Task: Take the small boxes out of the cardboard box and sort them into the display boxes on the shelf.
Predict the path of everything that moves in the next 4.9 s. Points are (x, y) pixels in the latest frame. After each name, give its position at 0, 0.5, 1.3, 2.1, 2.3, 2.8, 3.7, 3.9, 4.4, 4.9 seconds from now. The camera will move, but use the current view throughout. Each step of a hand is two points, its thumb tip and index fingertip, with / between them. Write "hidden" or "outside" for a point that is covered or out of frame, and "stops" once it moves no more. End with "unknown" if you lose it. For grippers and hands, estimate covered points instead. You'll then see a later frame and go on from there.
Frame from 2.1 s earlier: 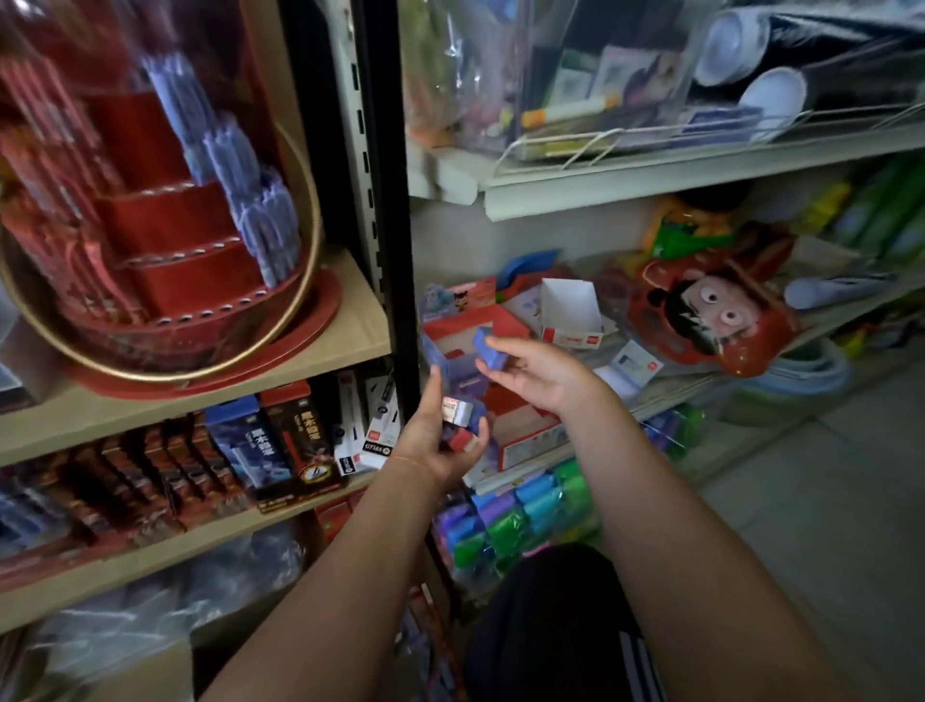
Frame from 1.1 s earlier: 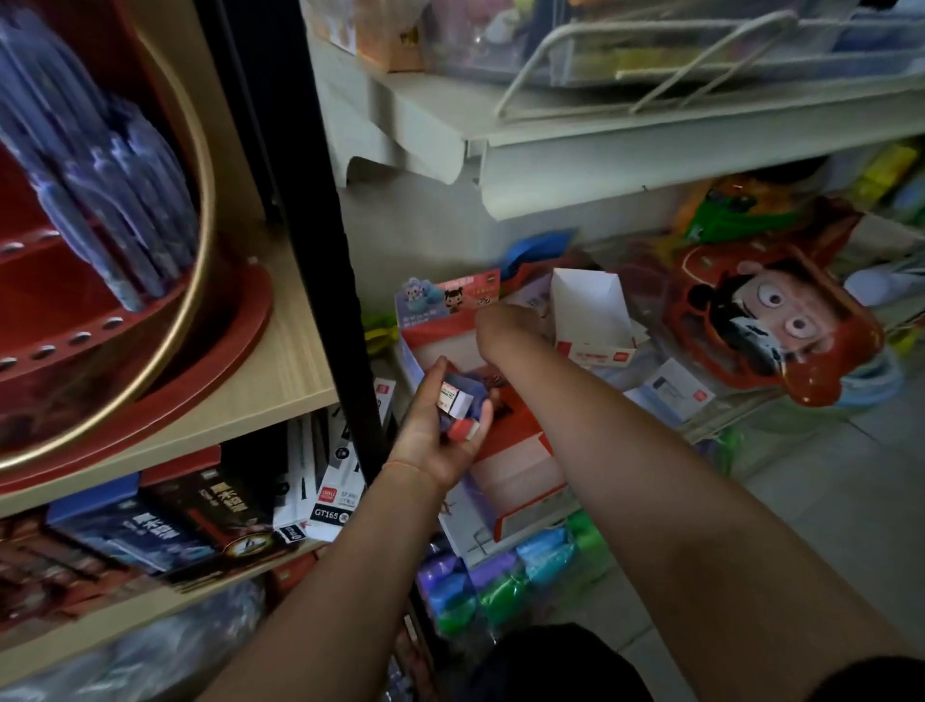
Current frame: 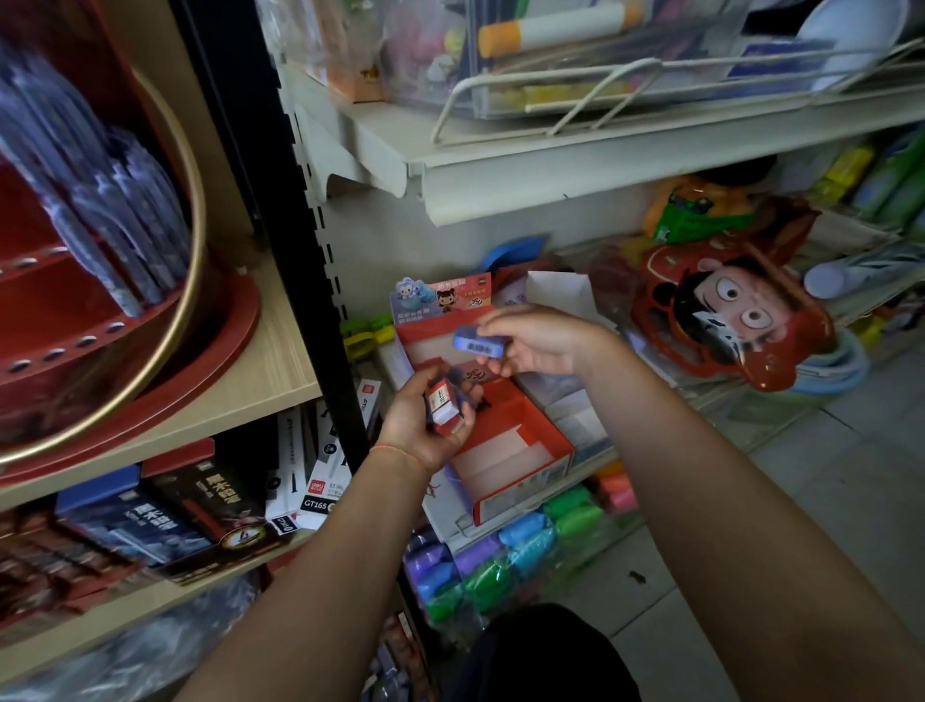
small blue box: (478, 344) (459, 313) hidden hidden hidden hidden hidden hidden hidden hidden
small blue box: hidden hidden hidden (477, 387) (481, 385) (466, 324) hidden hidden hidden hidden
small red box with barcode label: (442, 404) (445, 401) (444, 403) (458, 409) (459, 413) (453, 430) (446, 423) (449, 409) (451, 401) (449, 385)
left hand: (451, 364)/(465, 370) (454, 364)/(462, 367) (451, 368)/(459, 370) (433, 357)/(462, 360) (432, 365)/(452, 366) (446, 379)/(449, 385) (428, 369)/(441, 380) (431, 366)/(444, 373) (431, 379)/(459, 367) (421, 358)/(464, 355)
right hand: (478, 332)/(467, 335) (461, 331)/(468, 324) (480, 347)/(492, 299) (446, 382)/(448, 369) (461, 370)/(455, 353) (484, 315)/(472, 301) (440, 370)/(450, 369) (434, 329)/(438, 342) (438, 386)/(442, 382) (444, 421)/(428, 378)

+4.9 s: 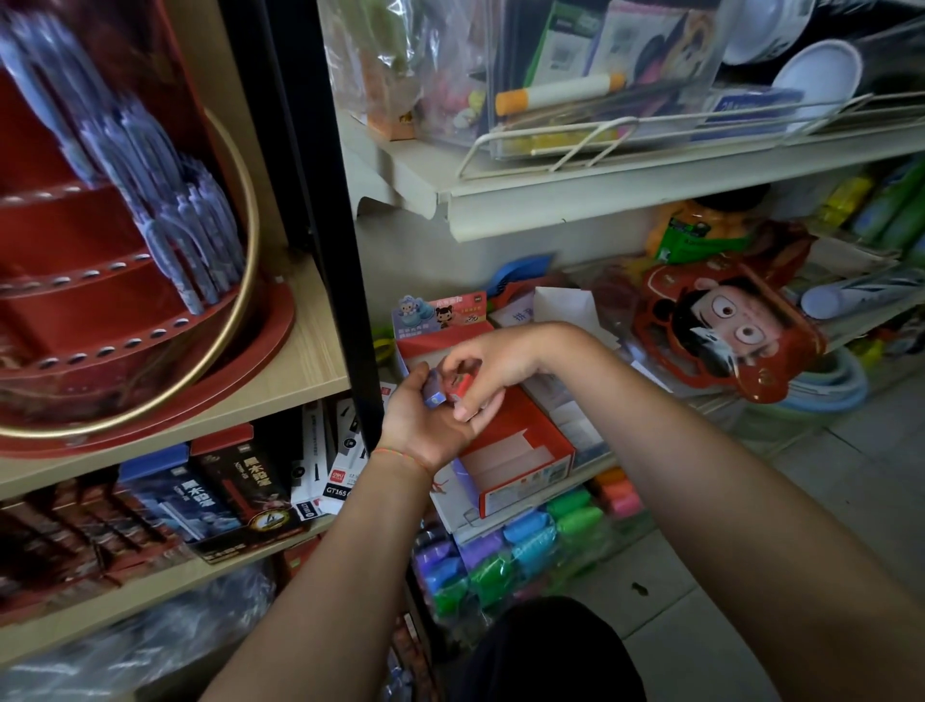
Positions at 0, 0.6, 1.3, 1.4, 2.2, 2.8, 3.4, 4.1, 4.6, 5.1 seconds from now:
small red box with barcode label: (461, 385) (472, 325) hidden hidden hidden hidden hidden hidden hidden hidden
small red and white box: hidden hidden hidden hidden hidden hidden hidden hidden (476, 405) (527, 372)
small grey-white box: hidden hidden hidden hidden hidden hidden hidden hidden (462, 417) (508, 402)
small blue and orange box: hidden hidden hidden hidden hidden hidden hidden hidden (447, 410) (489, 398)
left hand: (436, 360)/(475, 358) (452, 375)/(464, 384) (432, 379)/(461, 382) (431, 379)/(461, 381) (438, 380)/(462, 382) (437, 379)/(465, 382) (440, 373)/(463, 381) (440, 374)/(465, 381) (451, 377)/(470, 371) (488, 363)/(518, 357)
right hand: (456, 416)/(442, 379) (473, 344)/(468, 327) (435, 359)/(450, 342) (439, 358)/(441, 339) (433, 377)/(445, 374) (442, 377)/(453, 368) (464, 348)/(457, 356) (443, 361)/(453, 378) (448, 376)/(467, 387) (518, 372)/(520, 354)

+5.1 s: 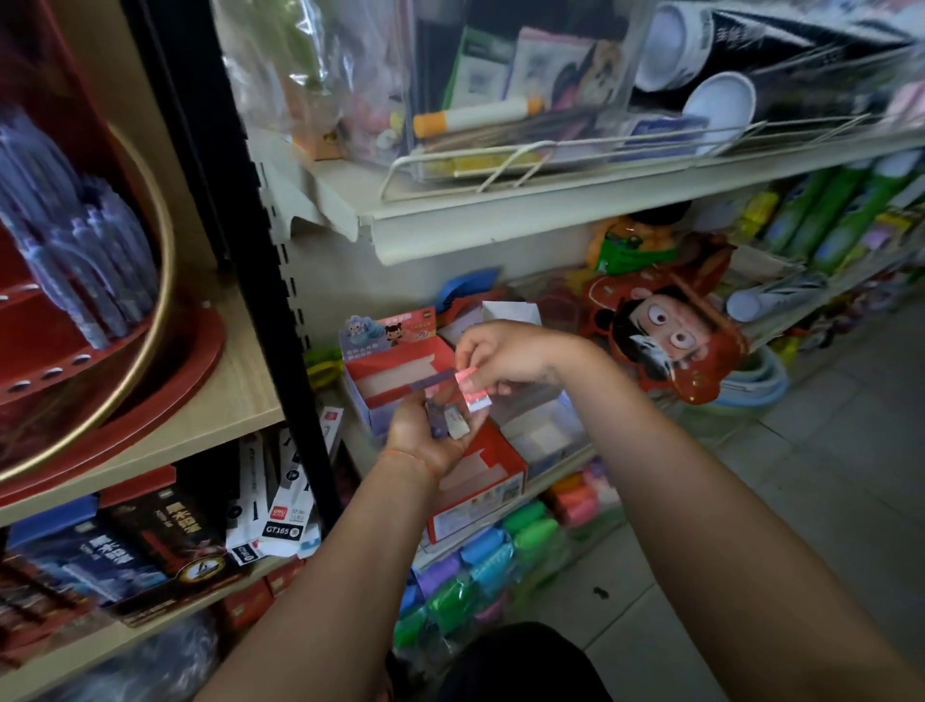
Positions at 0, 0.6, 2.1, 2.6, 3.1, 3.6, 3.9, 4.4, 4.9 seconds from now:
small red and white box: (473, 389) (534, 335) hidden hidden hidden hidden hidden hidden hidden
small grey-white box: (455, 421) (488, 412) (500, 403) (478, 406) (471, 407) (549, 415) (543, 427) hidden hidden
small blue and orange box: (437, 418) hidden hidden (457, 401) (453, 413) hidden hidden hidden hidden
white display box: (512, 314) (512, 314) (512, 339) (494, 333) stops
left hand: (434, 382)/(463, 375) (493, 372)/(515, 377) (495, 357)/(521, 374) (449, 366)/(494, 378) (450, 377)/(488, 376) (498, 410)/(493, 416) (497, 424)/(495, 428) stops
right hand: (464, 390)/(464, 372) (536, 338)/(528, 329) (519, 348)/(532, 366) (521, 363)/(515, 346) (470, 424)/(479, 427) (557, 413)/(555, 406) (554, 412)/(558, 416) (562, 423)/(564, 412) (552, 431)/(562, 416)

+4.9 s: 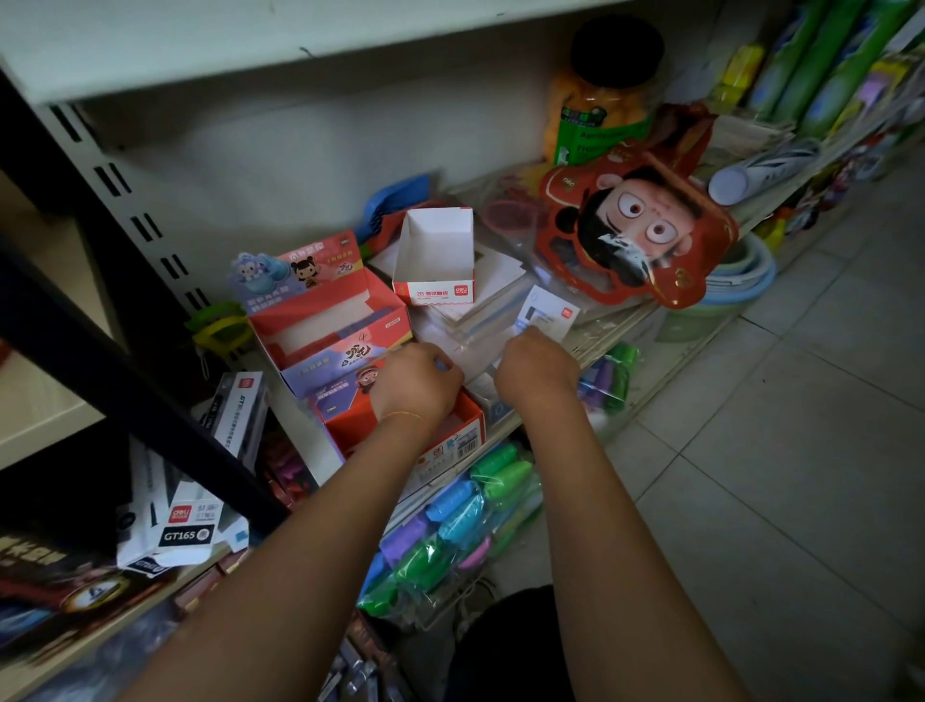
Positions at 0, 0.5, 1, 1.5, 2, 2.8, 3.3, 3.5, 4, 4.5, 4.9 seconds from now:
small blue and orange box: hidden (441, 361) (441, 361) (416, 376) (417, 380) (417, 436) (445, 316) (416, 336) (381, 449) (366, 468) (366, 469)
orange-red and purple display box: (431, 437) (431, 437) (431, 437) (431, 437) (431, 437) (390, 415) (401, 408) (395, 413) (386, 415) stops
left hand: (448, 367)/(452, 371) (444, 365)/(447, 369) (444, 365)/(444, 367) (379, 304)/(448, 344) (342, 418)/(338, 429) (348, 439)/(343, 467) (352, 442)/(348, 432) (345, 441)/(349, 429) (341, 434)/(344, 444) stops
right hand: (515, 363)/(526, 343) (500, 367)/(490, 367) (504, 372)/(500, 373) (419, 366)/(423, 371) (389, 361)/(408, 358) (394, 428)/(415, 416) (440, 281)/(452, 282) (390, 323)/(425, 312) (382, 447)/(375, 437) (371, 445)/(352, 449) (379, 446)/(363, 440)

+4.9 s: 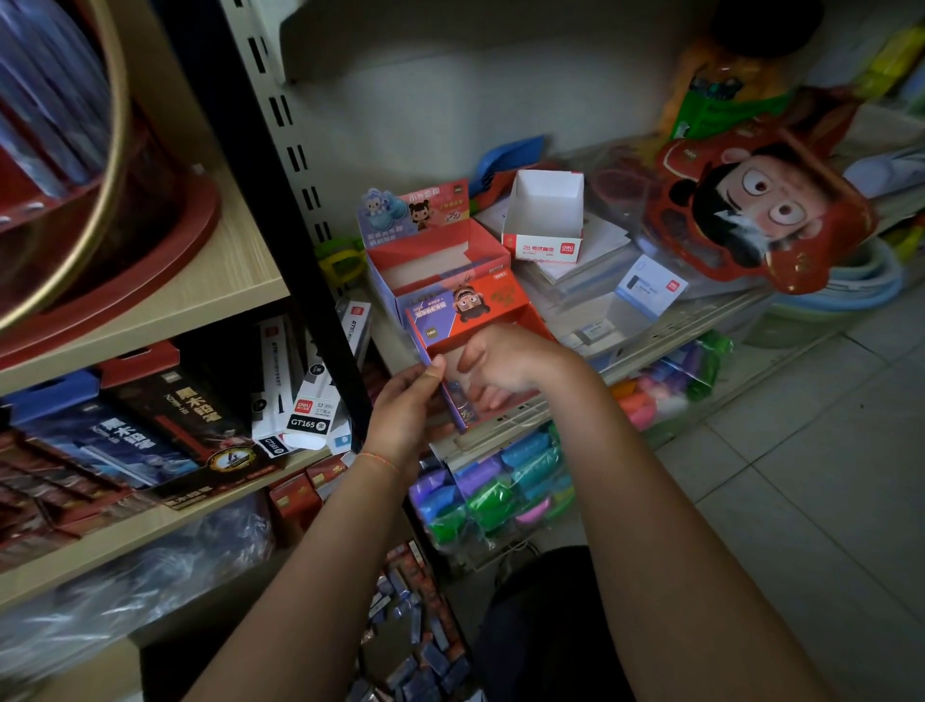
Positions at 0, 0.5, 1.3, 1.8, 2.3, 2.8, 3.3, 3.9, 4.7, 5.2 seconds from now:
left hand: (445, 358)/(452, 371) (451, 355)/(462, 380) (446, 352)/(430, 354) (447, 352)/(430, 363) (257, 564)/(271, 586) (288, 680)/(292, 691) (315, 691)/(314, 684) (318, 668)/(327, 674) (287, 635)/(299, 654) (300, 651)/(301, 661)
right hand: (473, 381)/(458, 375) (498, 327)/(491, 339) (546, 320)/(537, 306) (521, 301)/(530, 278) (282, 532)/(304, 541) (322, 674)/(336, 663) outside/(349, 672) (325, 675)/(334, 669) (350, 605)/(345, 607) (362, 626)/(355, 598)

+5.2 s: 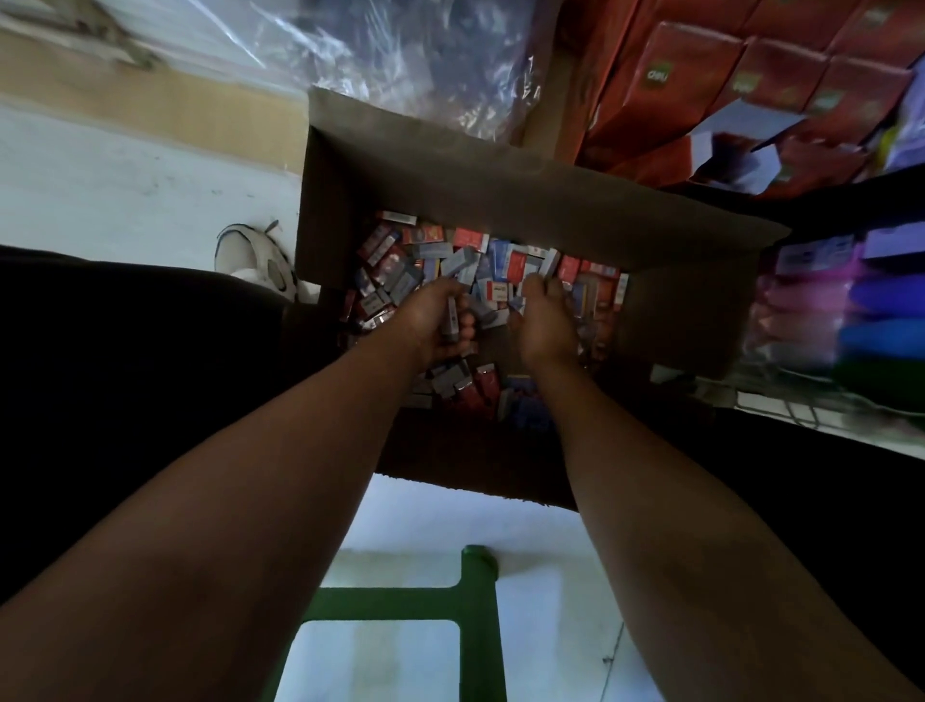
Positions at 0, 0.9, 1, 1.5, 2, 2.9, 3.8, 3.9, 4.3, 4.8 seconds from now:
bunch of small grey boxes: (451, 320) (478, 323) (502, 332) (480, 345) (458, 354) (455, 352) (447, 321) (445, 321) hidden hidden
bunch of small blue boxes: (526, 410) (526, 410) (526, 410) (526, 410) hidden hidden (438, 281) (437, 282) (417, 303) (401, 311)
left hand: (461, 293)/(465, 309) (489, 262)/(518, 296) (506, 261)/(537, 292) (515, 295)/(515, 323) (485, 316)/(486, 339) (475, 314)/(480, 333) (431, 234)/(473, 252) (431, 235)/(466, 255) (412, 263)/(422, 272) (394, 270)/(408, 279)
right hand: (519, 315)/(529, 281) (564, 262)/(529, 288) (587, 237)/(529, 260) (561, 362)/(563, 351) (522, 411)/(519, 385) (521, 425)/(498, 378) (465, 285)/(454, 284) (472, 283)/(464, 278) (495, 293)/(499, 250) (495, 312)/(456, 254)

